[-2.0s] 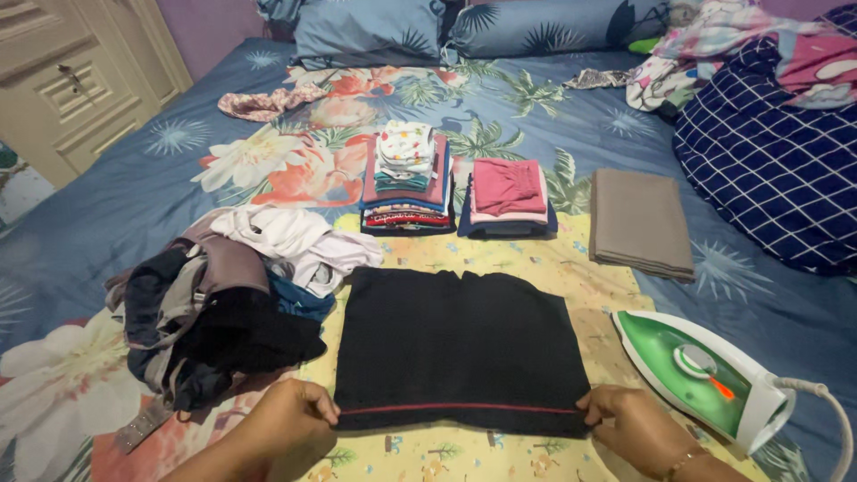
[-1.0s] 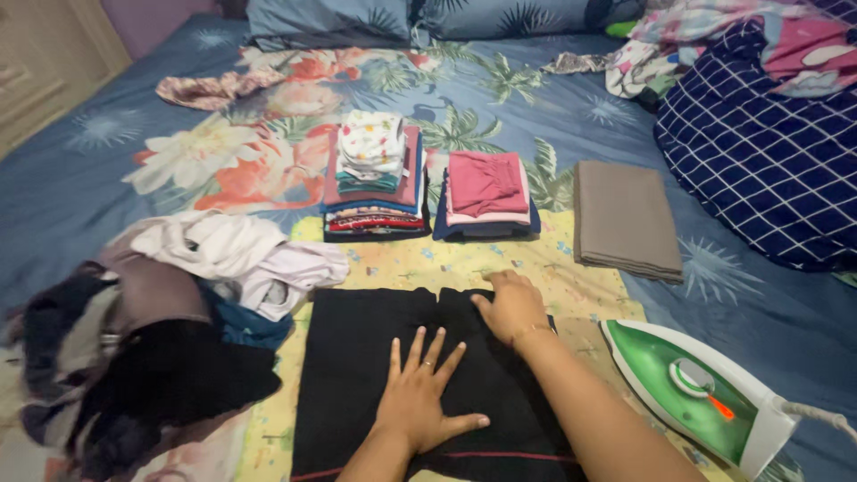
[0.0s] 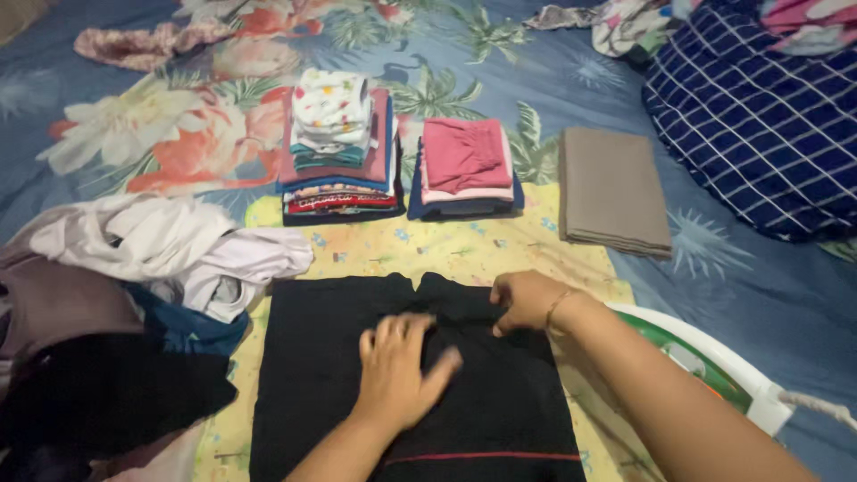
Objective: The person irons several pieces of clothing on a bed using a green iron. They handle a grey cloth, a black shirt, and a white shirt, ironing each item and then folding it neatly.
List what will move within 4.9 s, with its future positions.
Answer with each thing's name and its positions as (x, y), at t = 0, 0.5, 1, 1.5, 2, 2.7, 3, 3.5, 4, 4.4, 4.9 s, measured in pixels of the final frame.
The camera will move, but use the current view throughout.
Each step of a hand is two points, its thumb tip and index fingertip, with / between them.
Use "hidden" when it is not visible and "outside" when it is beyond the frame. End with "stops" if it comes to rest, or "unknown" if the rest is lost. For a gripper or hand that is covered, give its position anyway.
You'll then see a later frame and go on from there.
black X Sport shorts: (418, 382) (433, 372) (434, 373) (430, 373) (427, 365) (412, 415) (414, 405) (414, 405) (428, 375) (423, 373) (392, 405)
green and white iron: (699, 368) (699, 368) (699, 368) (699, 368) (699, 368) (592, 420) outside outside (310, 381) (320, 289) (450, 329)
left hand: (456, 358)/(433, 309) (452, 317)/(457, 295) (417, 290)/(441, 279) (407, 312)/(409, 301) (421, 277)/(420, 257) (276, 464)/(244, 440) (184, 450)/(168, 449) (100, 420)/(109, 429) outside (333, 474)/outside (327, 420)/(306, 350)
right hand: (500, 320)/(498, 294) (510, 324)/(515, 309) (518, 314)/(522, 315) (519, 323)/(524, 318) (549, 288)/(538, 254) (537, 370)/(584, 365) outside/(334, 480) outside (259, 392)/(310, 349) (258, 265)/(307, 258) (395, 305)/(438, 298)

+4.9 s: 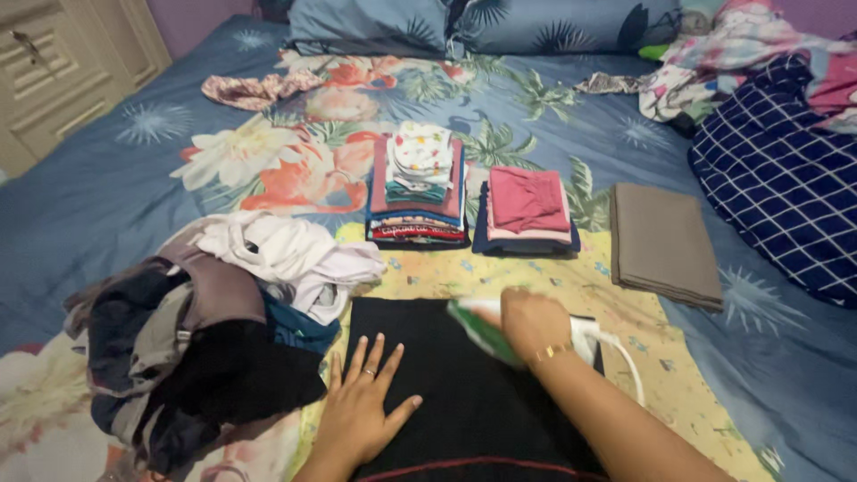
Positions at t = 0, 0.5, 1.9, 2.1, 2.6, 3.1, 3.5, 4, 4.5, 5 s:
black X Sport shorts: (469, 395) (468, 393) (478, 406) (476, 402) (469, 391) (478, 391) (482, 394) (485, 396) (479, 399) (453, 410)
green and white iron: (522, 335) (516, 342) (623, 446) (592, 439) (549, 354) (578, 333) (641, 363) (706, 404) (744, 403) (736, 403)
left hand: (416, 400)/(400, 341) (419, 393)/(402, 334) (475, 449)/(453, 382) (463, 438)/(449, 380) (479, 461)/(485, 420) (480, 460)/(485, 420) (482, 461)/(488, 421) (491, 468)/(492, 423) outside/(628, 442) (487, 454)/(482, 440)
right hand: (474, 311)/(509, 309) (469, 315)/(507, 314) (573, 421)/(610, 408) (540, 408)/(580, 401) (513, 339)/(545, 331) (533, 314)/(569, 308) (586, 329)/(623, 329) (647, 366)/(688, 369) (669, 371)/(688, 346) (562, 328)/(556, 316)

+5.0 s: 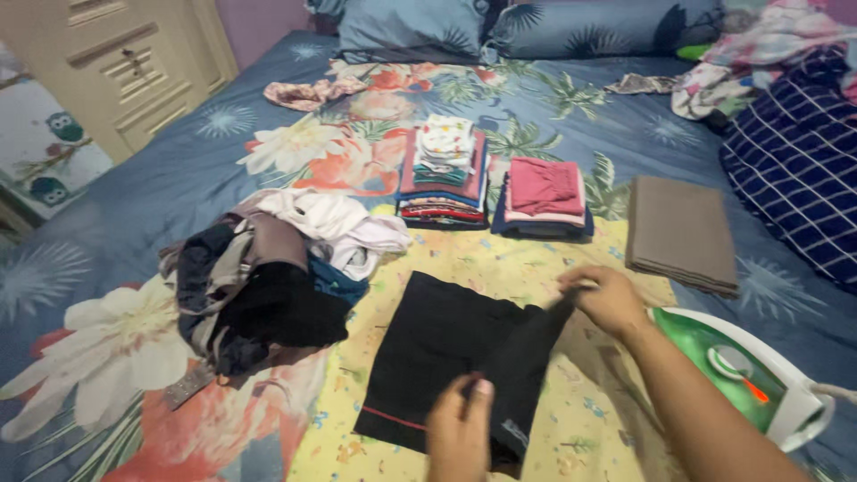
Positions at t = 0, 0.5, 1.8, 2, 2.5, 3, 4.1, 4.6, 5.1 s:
black X Sport shorts: (462, 364) (436, 366) (486, 366) (484, 365) (476, 368) (480, 370) (492, 377) (472, 364) (498, 367)
green and white iron: (734, 375) (734, 375) (734, 375) (734, 375) (734, 375) (734, 375) (655, 358) (438, 326) (418, 404)
left hand: (484, 388)/(481, 380) (387, 418)/(369, 407) (444, 341)/(444, 331) (463, 334)/(451, 303) (421, 304)/(402, 308) (410, 307)/(387, 319) (398, 391)/(384, 372) (390, 402)/(374, 388) (359, 317)/(344, 308)
right hand: (566, 297)/(561, 287) (417, 292)/(423, 282) (520, 337)/(523, 327) (490, 330)/(514, 304) (510, 318)/(545, 300) (510, 319)/(550, 300) (606, 305)/(656, 320) (400, 298)/(436, 300) (378, 396)/(418, 377)

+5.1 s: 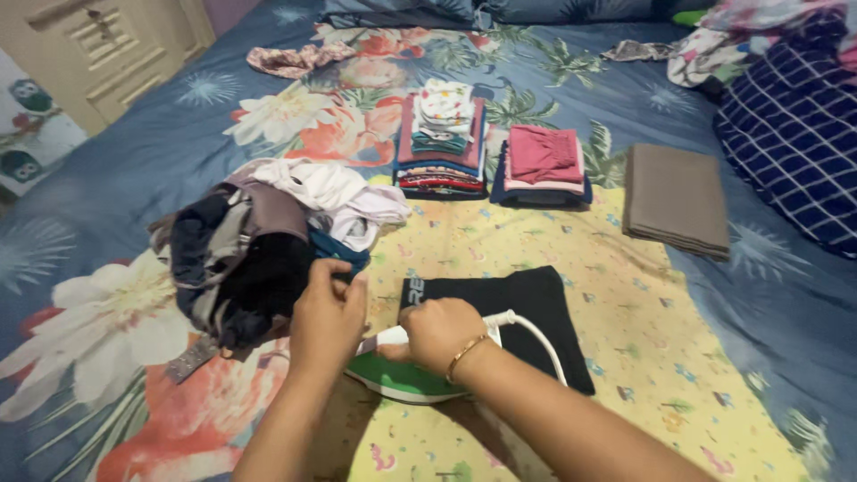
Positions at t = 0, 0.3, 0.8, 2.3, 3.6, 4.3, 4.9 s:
black X Sport shorts: (498, 328) (492, 325) (491, 341) (458, 330) (436, 324) (433, 320) (436, 330)
green and white iron: (422, 364) (570, 376) (544, 308) (650, 312) (463, 255) (438, 357) (617, 331)
left hand: (361, 282)/(346, 274) (457, 318)/(449, 288) (438, 299)/(425, 283) (436, 301)/(432, 287) (401, 343)/(394, 334) (347, 275)/(335, 264) (482, 333)/(455, 306)
right hand: (382, 357)/(420, 340) (538, 373)/(569, 348) (502, 282)/(538, 287) (625, 267)/(660, 284) (431, 241)/(465, 236) (410, 356)/(448, 334) (587, 293)/(622, 305)

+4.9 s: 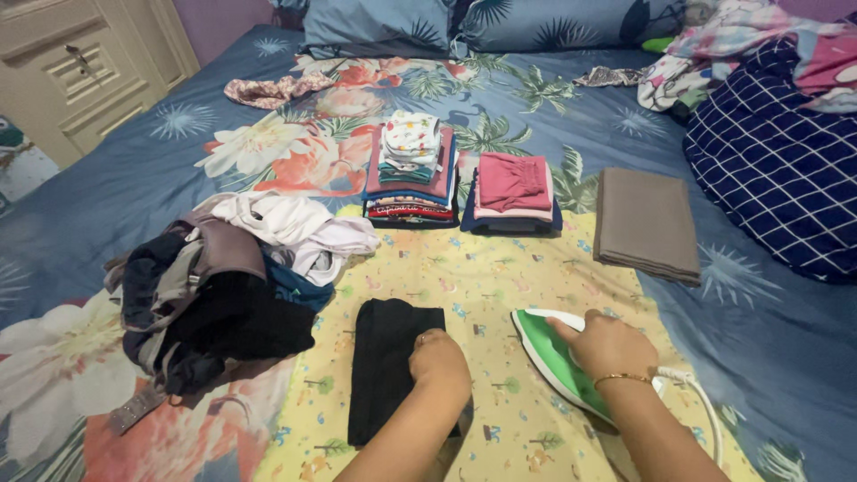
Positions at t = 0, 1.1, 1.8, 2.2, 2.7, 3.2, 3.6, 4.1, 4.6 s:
black X Sport shorts: (399, 368) (479, 390) (469, 379) (469, 379) (474, 377) (493, 363) (452, 356) (417, 383) (392, 353)
green and white iron: (583, 361) (564, 308) (550, 331) (475, 417) (611, 367) (608, 348) (604, 321) stops
heap of unfolded clothes: (230, 284) (230, 284) (230, 284) (230, 284) (230, 284) (230, 284) (230, 284) (230, 284) (237, 258)
left hand: (450, 367)/(422, 339) (429, 383)/(409, 402) (398, 393)/(391, 399) (362, 338)/(359, 349) (451, 379)/(455, 384) (460, 372)/(475, 382) (426, 350)/(450, 357) (414, 373)/(425, 353) (284, 297)/(162, 266)
right hand: (552, 322)/(589, 332) (523, 280)/(565, 285) (507, 313)/(550, 311) (444, 419)/(485, 394) (585, 323)/(623, 334) (589, 300)/(620, 303) (492, 337)/(472, 346) (461, 394)/(477, 333) (428, 378)/(445, 316)

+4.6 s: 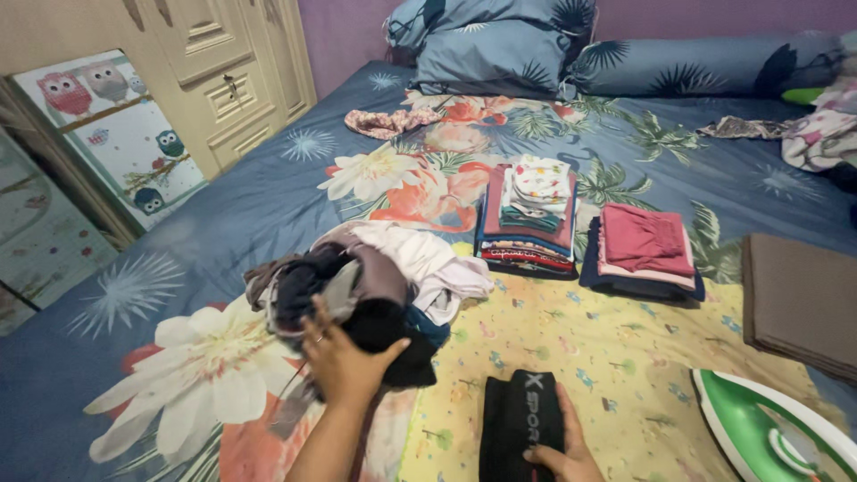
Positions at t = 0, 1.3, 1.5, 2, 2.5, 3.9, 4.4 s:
black X Sport shorts: (520, 428) (310, 366) (296, 364) (307, 365) (312, 382) (368, 412) (368, 412)
heap of unfolded clothes: (372, 295) (394, 248) stops
small black sock: hidden (430, 284) (426, 280) (456, 273) (634, 420) outside outside
left hand: (408, 341)/(311, 292) (310, 342)/(279, 301) (377, 359)/(346, 314) (383, 366)/(351, 317) (421, 352)/(382, 308) outside outside
right hand: (531, 454)/(553, 386) (358, 370)/(370, 330) (395, 311)/(400, 283) (477, 260)/(477, 256) (635, 377)/(633, 378) outside/(642, 481) outside

